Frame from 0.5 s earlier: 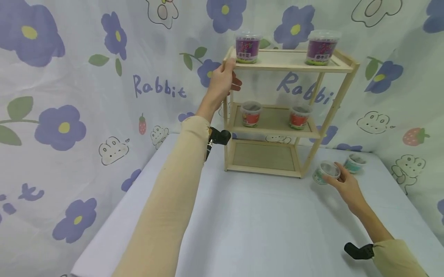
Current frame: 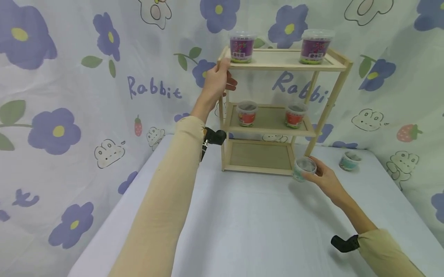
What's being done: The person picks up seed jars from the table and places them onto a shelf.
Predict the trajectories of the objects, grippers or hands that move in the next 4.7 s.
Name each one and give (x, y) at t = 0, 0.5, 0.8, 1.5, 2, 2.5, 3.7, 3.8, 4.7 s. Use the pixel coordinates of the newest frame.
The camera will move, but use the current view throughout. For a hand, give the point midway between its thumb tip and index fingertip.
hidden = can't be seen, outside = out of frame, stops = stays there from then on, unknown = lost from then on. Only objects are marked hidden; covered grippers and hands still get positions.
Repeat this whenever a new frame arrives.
small seed jar with teal label: (303, 168) (268, 158) (253, 151) (237, 152) stops
right hand: (301, 164) (264, 153) (248, 148) (234, 150) (232, 151) (239, 151) (294, 175) (302, 175) (355, 166)

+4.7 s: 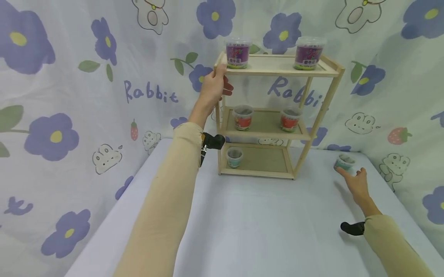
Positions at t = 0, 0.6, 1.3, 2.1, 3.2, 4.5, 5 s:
small seed jar with teal label: (343, 164) (342, 163) (341, 163) (333, 167) (292, 172) (276, 158) (277, 158)
right hand: (349, 168) (345, 161) (338, 162) (332, 166) (291, 173) (274, 159) (280, 169)

